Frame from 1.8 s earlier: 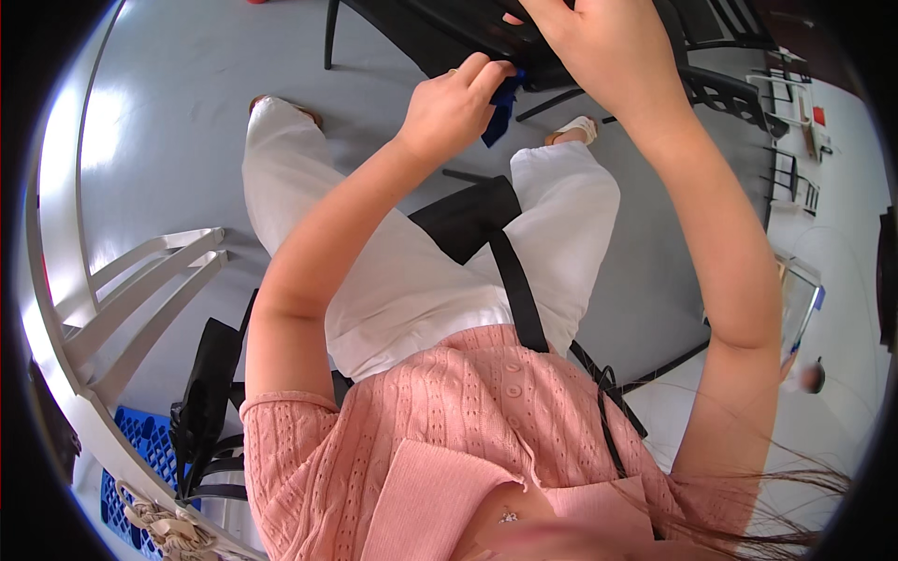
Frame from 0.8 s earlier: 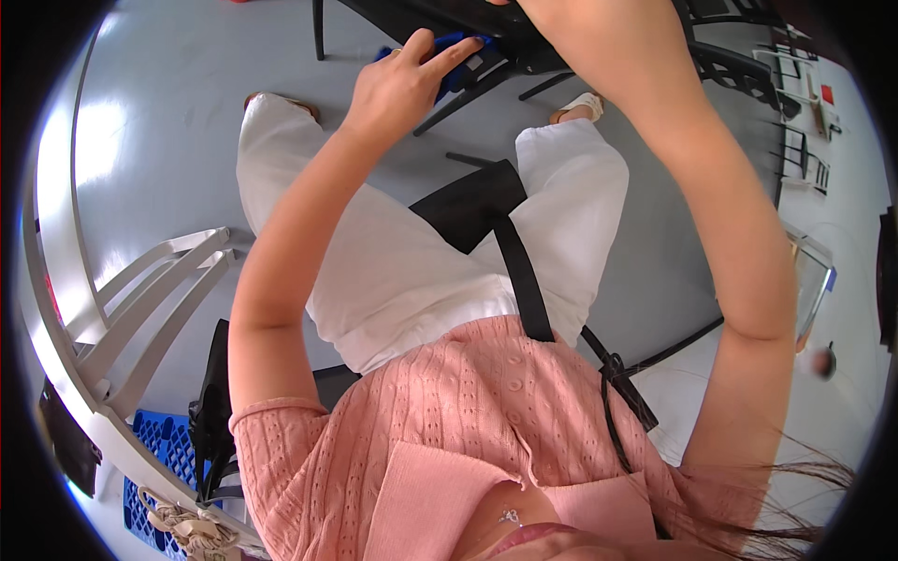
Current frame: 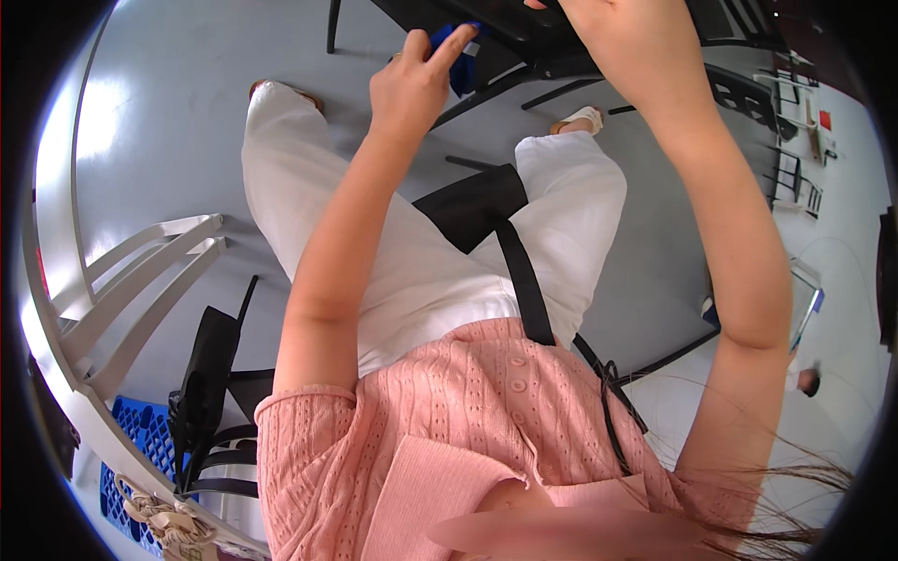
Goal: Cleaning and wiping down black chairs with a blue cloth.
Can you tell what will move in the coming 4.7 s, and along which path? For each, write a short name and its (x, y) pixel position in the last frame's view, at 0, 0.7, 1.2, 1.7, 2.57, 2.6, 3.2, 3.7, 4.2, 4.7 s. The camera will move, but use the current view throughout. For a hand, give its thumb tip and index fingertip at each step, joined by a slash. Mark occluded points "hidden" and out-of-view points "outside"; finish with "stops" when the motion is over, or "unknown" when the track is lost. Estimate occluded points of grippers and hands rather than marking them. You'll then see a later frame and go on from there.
blue cloth: (457, 59) (532, 81) (428, 31) (377, 0) outside outside outside outside outside outside
black slatted-back chair: (498, 22) (488, 24) (483, 19) (462, 5) outside outside (465, 0) outside outside outside
left hand: (430, 66)/(472, 27) (510, 102)/(540, 67) (411, 43)/(435, 3) outside outside outside outside outside outside outside
right hand: outside outside outside outside outside outside outside outside/(553, 5) outside/(563, 23) outside/(552, 13)

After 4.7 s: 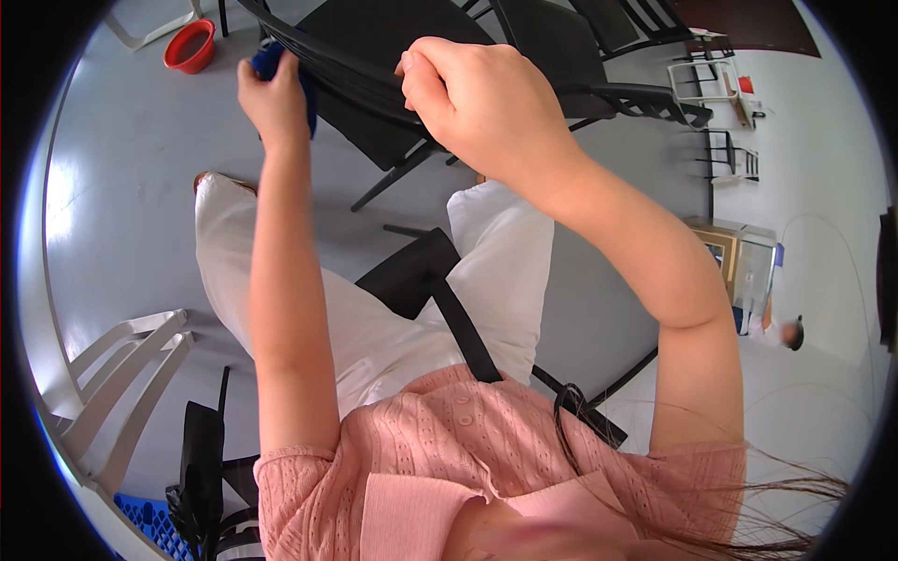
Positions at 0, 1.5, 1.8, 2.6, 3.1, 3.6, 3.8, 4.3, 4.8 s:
blue cloth: (281, 73) (380, 112) (392, 133) (288, 40) outside (349, 78) (410, 135) (355, 158) (424, 211)
black slatted-back chair: (369, 90) (365, 82) (359, 71) (375, 81) (353, 77) (348, 52) (344, 65) (376, 71) (376, 71)
left hand: (290, 50)/(277, 67) (401, 97)/(382, 116) (390, 104)/(381, 113) (295, 28)/(286, 36) outside (352, 71)/(337, 77) (407, 130)/(398, 134) (347, 162)/(342, 158) (385, 176)/(395, 171)
right hand: (411, 68)/(431, 96) (424, 49)/(424, 66) (417, 39)/(431, 61) (406, 50)/(420, 82) (396, 55)/(416, 83) (395, 53)/(410, 74) (392, 50)/(403, 66) (455, 117)/(460, 90) (425, 186)/(412, 164)

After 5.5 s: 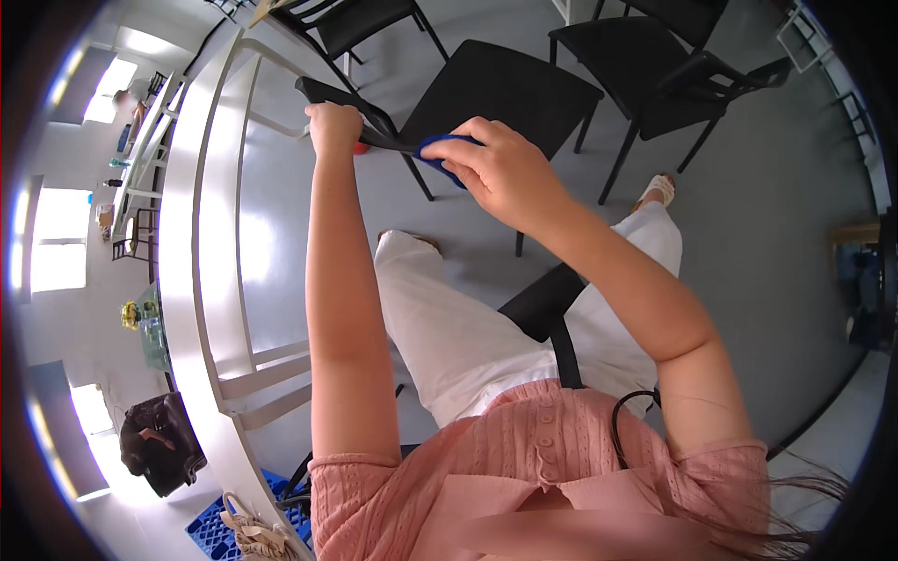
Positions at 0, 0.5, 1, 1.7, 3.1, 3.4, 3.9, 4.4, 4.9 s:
blue cloth: (446, 153) (418, 164) (514, 146) (485, 178) (534, 106) (420, 179) (462, 211) (408, 159) (508, 188)
black slatted-back chair: (463, 112) (451, 116) (432, 174) (427, 186) (431, 186) (433, 188) (430, 177) (432, 177) (429, 187)
left hand: (346, 111)/(306, 114) (326, 113)/(299, 115) (311, 119)/(295, 126) (303, 127)/(285, 134) (307, 131)/(283, 133) (309, 132)/(284, 135) (310, 135)/(290, 133) (314, 137)/(297, 133) (304, 131)/(288, 132)
right hand: (450, 171)/(439, 161) (429, 139)/(422, 133) (530, 128)/(516, 121) (490, 186)/(488, 157) (512, 110)/(525, 88) (419, 194)/(409, 170) (460, 230)/(438, 208) (398, 174)/(388, 157) (511, 202)/(495, 184)

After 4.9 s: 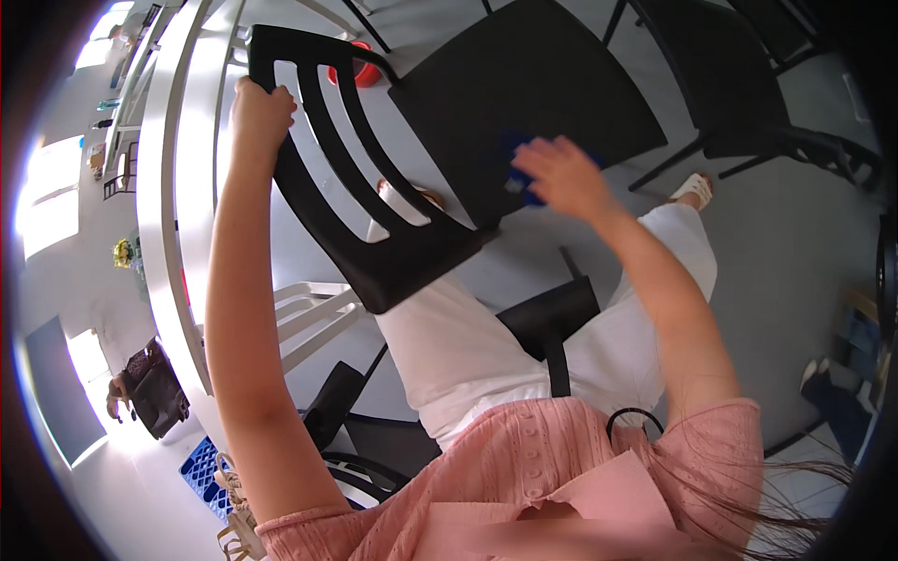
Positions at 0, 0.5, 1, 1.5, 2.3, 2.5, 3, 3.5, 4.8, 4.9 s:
blue cloth: (537, 168) (550, 149) (598, 111) (610, 77) (616, 197) (645, 150) (394, 20) (382, 33) (343, 188) (341, 139)
black slatted-back chair: (442, 154) (444, 151) (447, 149) (438, 146) (417, 157) (413, 153) (391, 161) (398, 161) (419, 155) (430, 150)
left hand: (282, 88)/(265, 87) (283, 83)/(259, 81) (280, 88)/(261, 81) (277, 88)/(266, 83) (283, 36)/(287, 60) (287, 32)/(294, 52) (294, 29)/(301, 49) (296, 35)/(297, 49) (307, 37)/(301, 38) (312, 43)/(303, 37)
right hand: (538, 185)/(523, 160) (532, 161)/(535, 128) (587, 118)/(600, 92) (610, 66)/(620, 81) (622, 184)/(620, 198) (647, 136)/(643, 142) (384, 36)/(403, 26) (376, 61)/(383, 28) (377, 210)/(335, 195) (374, 154)/(334, 137)

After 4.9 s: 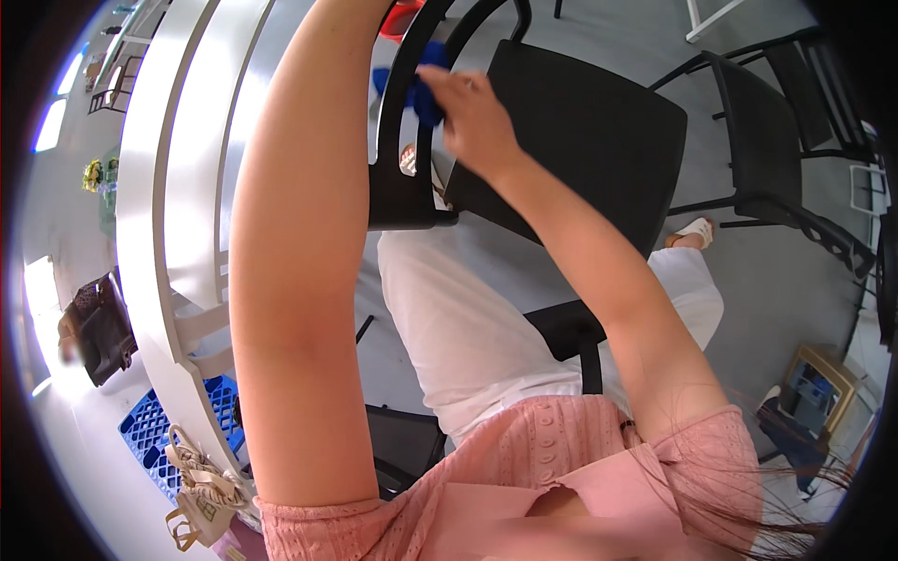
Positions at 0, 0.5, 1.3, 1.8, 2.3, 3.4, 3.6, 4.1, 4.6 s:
blue cloth: (418, 86) (420, 75) (429, 43) (417, 78) outside (430, 1) (379, 116) (409, 136) (474, 5)
black slatted-back chair: (498, 129) (495, 127) (473, 137) (483, 127) (471, 134) (481, 130) (479, 126) (483, 120) (478, 129)
right hand: (448, 114)/(415, 80) (453, 110)/(426, 73) (455, 76)/(427, 41) (440, 135)/(418, 96) outside (429, 20)/outside (360, 170)/(357, 133) (411, 156)/(415, 131) (450, 32)/(458, 21)

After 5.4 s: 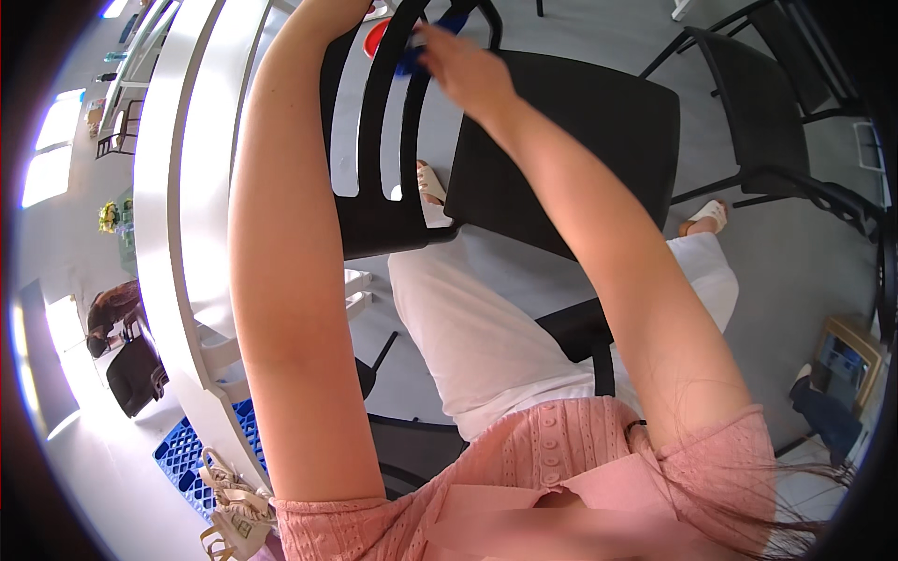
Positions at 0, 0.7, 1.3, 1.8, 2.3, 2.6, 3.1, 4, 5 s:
blue cloth: (427, 45) (414, 180) (575, 156) (546, 60) (492, 204) (629, 157) (519, 69) (516, 105) (496, 109)
black slatted-back chair: (469, 140) (476, 138) (479, 137) (485, 129) (480, 131) (481, 132) (482, 131) (469, 143) (470, 143)
right hand: (421, 63)/(424, 44) (417, 207)/(412, 184) (566, 187)/(573, 161) (538, 74)/(549, 48) (513, 240)/(500, 209) (631, 185)/(632, 152) (505, 102)/(514, 72) (520, 130)/(522, 96) (508, 133)/(496, 98)

